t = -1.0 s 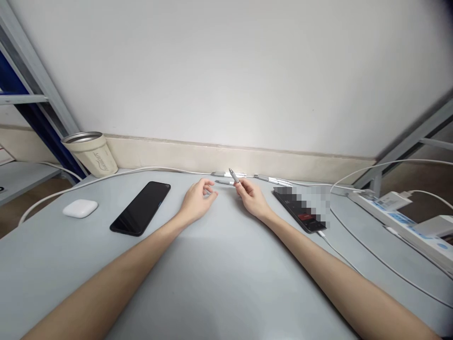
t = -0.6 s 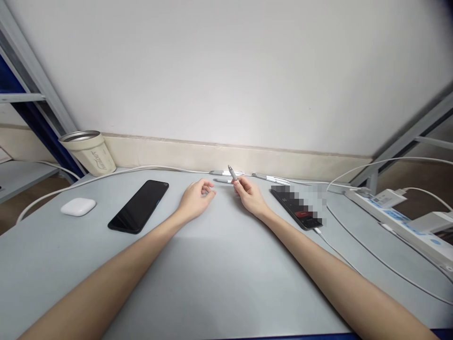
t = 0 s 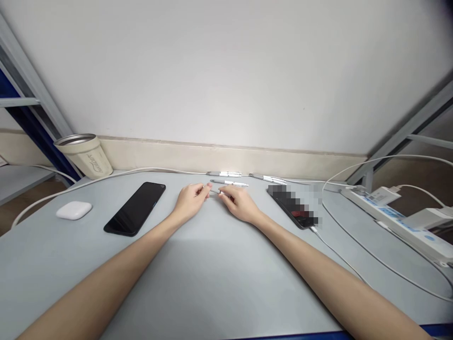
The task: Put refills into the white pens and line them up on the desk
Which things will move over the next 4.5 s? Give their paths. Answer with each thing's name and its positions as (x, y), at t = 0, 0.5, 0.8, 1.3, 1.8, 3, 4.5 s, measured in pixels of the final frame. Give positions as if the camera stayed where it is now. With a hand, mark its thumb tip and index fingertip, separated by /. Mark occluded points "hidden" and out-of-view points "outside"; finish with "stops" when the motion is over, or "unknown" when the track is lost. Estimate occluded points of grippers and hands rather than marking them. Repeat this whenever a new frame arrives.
white pen with grey grip: (220, 194) (220, 195) (220, 195) (221, 197) (218, 196) (264, 179) hidden
left hand: (212, 185)/(206, 200) (209, 187)/(208, 197) (211, 190)/(210, 192) (211, 191)/(210, 200) (209, 191)/(209, 201) (209, 197)/(210, 199) (204, 194)/(203, 205)
right hand: (222, 195)/(217, 194) (220, 197)/(219, 198) (220, 196)/(219, 197) (220, 197)/(220, 197) (220, 195)/(224, 202) (263, 175)/(261, 177) (238, 178)/(238, 186)

